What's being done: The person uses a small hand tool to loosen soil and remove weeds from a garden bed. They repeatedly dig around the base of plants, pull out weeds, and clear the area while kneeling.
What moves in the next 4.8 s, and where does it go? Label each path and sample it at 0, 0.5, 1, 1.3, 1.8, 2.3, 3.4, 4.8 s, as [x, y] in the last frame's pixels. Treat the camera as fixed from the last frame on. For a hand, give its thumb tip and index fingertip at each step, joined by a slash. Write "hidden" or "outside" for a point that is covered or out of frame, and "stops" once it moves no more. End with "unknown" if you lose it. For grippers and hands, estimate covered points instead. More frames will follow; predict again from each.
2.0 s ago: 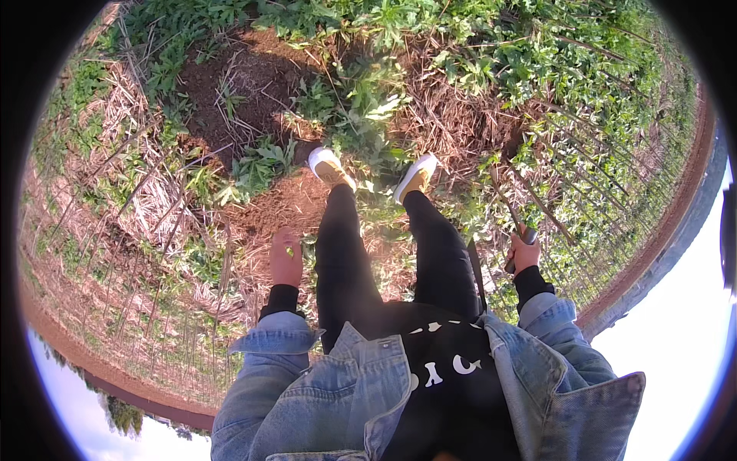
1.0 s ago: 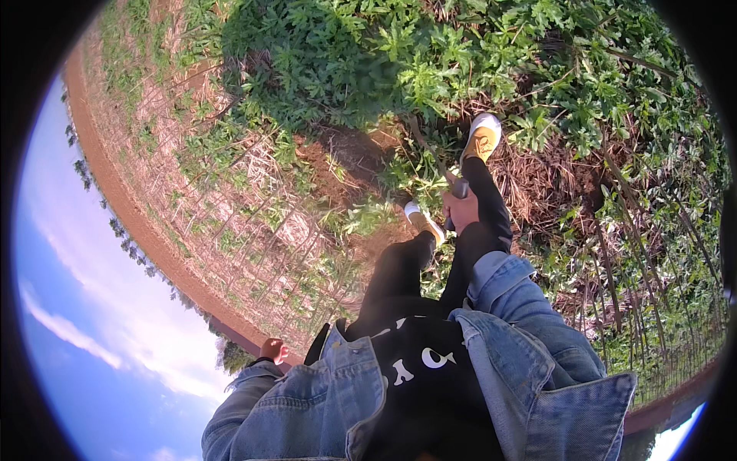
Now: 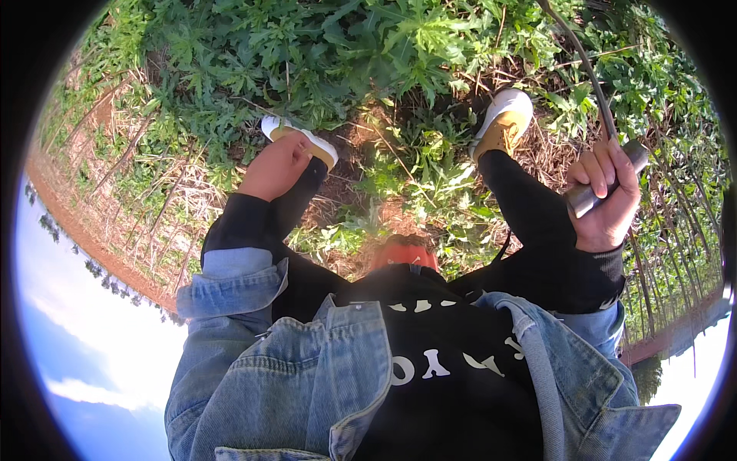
hand weeding hoe with dark handle: [607, 124] [542, 169] [512, 122] [620, 274] [607, 272] [577, 224] [576, 209] [539, 165]
left hand: [306, 154]/[305, 144] [330, 169]/[320, 146] [262, 178]/[241, 160] [301, 165]/[288, 144] [321, 181]/[308, 163] [319, 155]/[306, 137] [296, 112]/[295, 100] [293, 148]/[288, 133]
right hand: [614, 145]/[606, 134] [541, 197]/[511, 162] [495, 149]/[492, 110] [615, 281]/[618, 257] [591, 273]/[625, 253] [560, 237]/[575, 222] [565, 215]/[573, 207] [534, 182]/[536, 176]

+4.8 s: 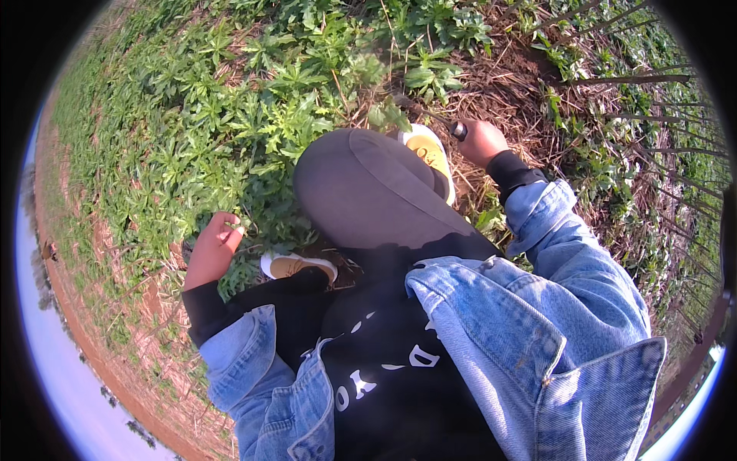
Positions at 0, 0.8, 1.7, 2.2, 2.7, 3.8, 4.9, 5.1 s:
hand weeding hoe with dark handle: [442, 121] [444, 115] [395, 105] [415, 118] [434, 136] [376, 87] [453, 97] [384, 89]
left hand: [239, 231]/[234, 224] [240, 232]/[235, 226] [252, 219]/[247, 211] [254, 229]/[247, 220] [253, 227]/[246, 216] [251, 223]/[245, 213] [245, 244]/[237, 236] [243, 245]/[237, 238]
right hand: [455, 134]/[457, 132] [458, 131]/[461, 126] [395, 117]/[395, 110] [415, 129]/[412, 120] [438, 147]/[431, 133] [368, 99]/[372, 97] [459, 117]/[457, 104] [389, 89]/[390, 88]

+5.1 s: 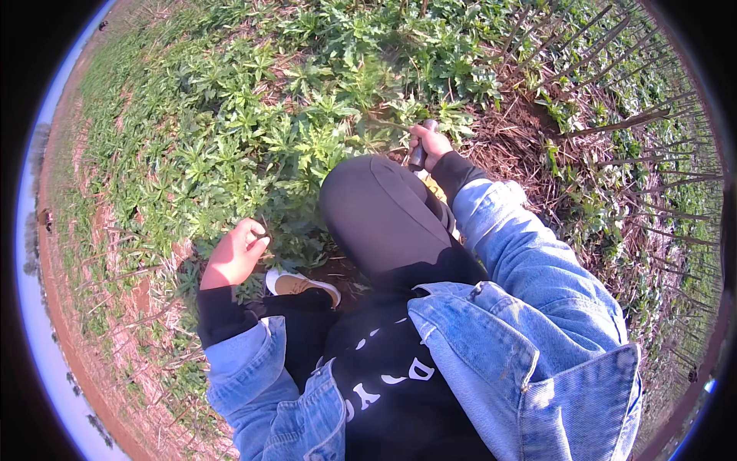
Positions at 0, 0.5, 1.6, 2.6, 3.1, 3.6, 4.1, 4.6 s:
hand weeding hoe with dark handle: [409, 129] [548, 174] [560, 180] [531, 145] [471, 127] [508, 147] [491, 123] [466, 131]
left hand: [265, 241]/[259, 234] [279, 212]/[272, 203] [275, 215]/[270, 206] stops
right hand: [413, 129]/[414, 129] [545, 168]/[549, 172] [556, 175]/[560, 179] [529, 139]/[532, 142] [471, 135]/[475, 130] [522, 164]/[523, 165] [508, 137]/[506, 133] [482, 138]/[477, 134]

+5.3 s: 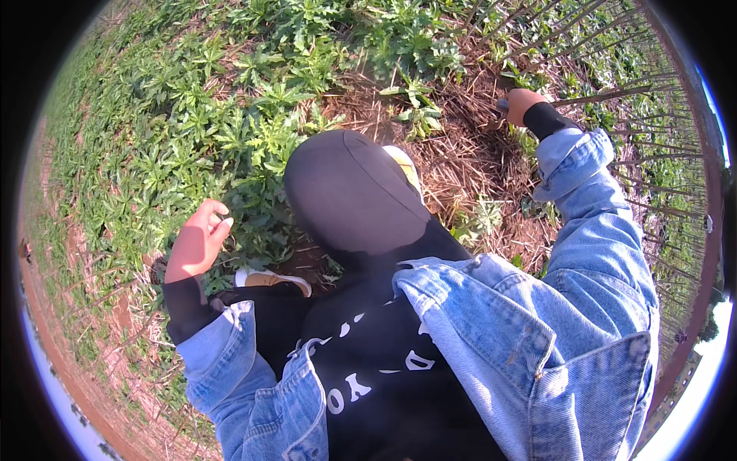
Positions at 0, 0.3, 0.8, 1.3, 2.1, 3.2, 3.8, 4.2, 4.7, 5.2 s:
hand weeding hoe with dark handle: [499, 104] [414, 95] [414, 99] [414, 103] [512, 125] [416, 154] [440, 155] [432, 143] [514, 152] [495, 143]
left hand: [229, 223]/[224, 215] [228, 228]/[222, 221] [232, 225]/[225, 218] [229, 234]/[222, 227] [224, 242]/[218, 232] [247, 217]/[241, 210] [243, 207]/[237, 200] [238, 219]/[231, 212] [239, 213]/[233, 204] [234, 219]/[230, 211]
right hand: [510, 113]/[508, 109] [438, 101]/[434, 98] [508, 140]/[510, 136] [437, 116]/[433, 109] [519, 137]/[522, 136] [416, 165]/[418, 153] [434, 165]/[434, 154] [429, 154]/[427, 142] [510, 147]/[516, 148] [488, 161]/[494, 148]

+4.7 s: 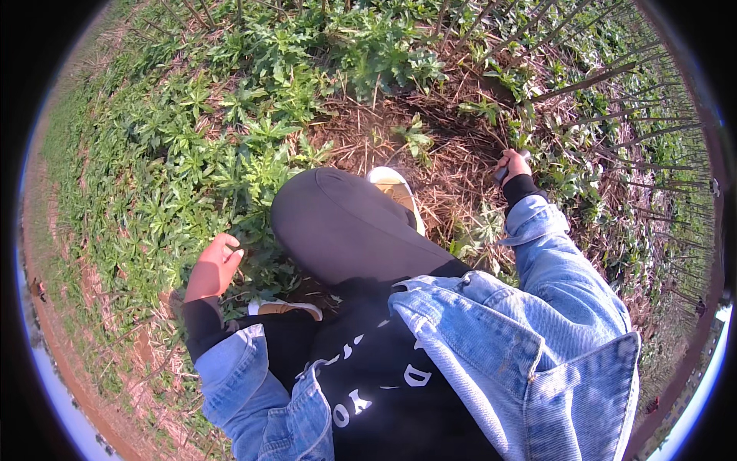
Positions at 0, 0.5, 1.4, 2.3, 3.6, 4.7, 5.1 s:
hand weeding hoe with dark handle: [506, 154] [485, 149] [437, 160] [427, 139] [369, 152] [459, 133] [583, 160]
left hand: [240, 253]/[234, 246] [237, 260]/[232, 252] [231, 276]/[227, 266] [243, 261]/[238, 254] [246, 272]/[239, 262] [240, 254]/[234, 246] [241, 258]/[235, 249]
right hand: [501, 151]/[507, 150] [479, 169]/[484, 154] [441, 172]/[445, 173] [427, 156]/[426, 142] [374, 165]/[373, 158] [461, 140]/[467, 137] [581, 170]/[580, 165]

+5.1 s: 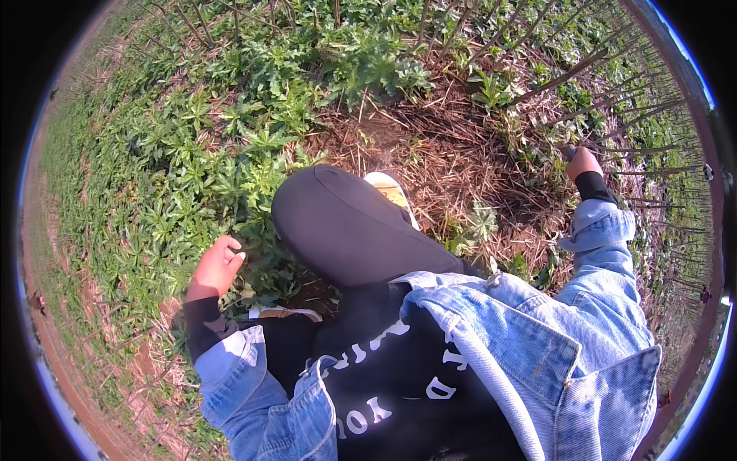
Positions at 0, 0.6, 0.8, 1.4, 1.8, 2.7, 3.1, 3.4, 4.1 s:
hand weeding hoe with dark handle: [568, 150] [428, 160] [418, 173] [403, 170] [447, 164] [464, 157] [443, 162] [430, 173] [461, 166]
left hand: [242, 257]/[236, 249] [238, 276]/[232, 269] [238, 274]/[233, 266] [244, 264]/[240, 257] [242, 258]/[237, 251] [241, 264]/[237, 255] [240, 265]/[236, 257] [242, 269]/[238, 258] [242, 260]/[238, 252]
right hand: [566, 160]/[566, 155] [426, 169]/[428, 169] [417, 181]/[419, 180] [400, 177]/[402, 173] [440, 169]/[442, 160] [459, 152]/[461, 145] [436, 169]/[437, 169] [428, 179]/[430, 177] [454, 173]/[455, 162]

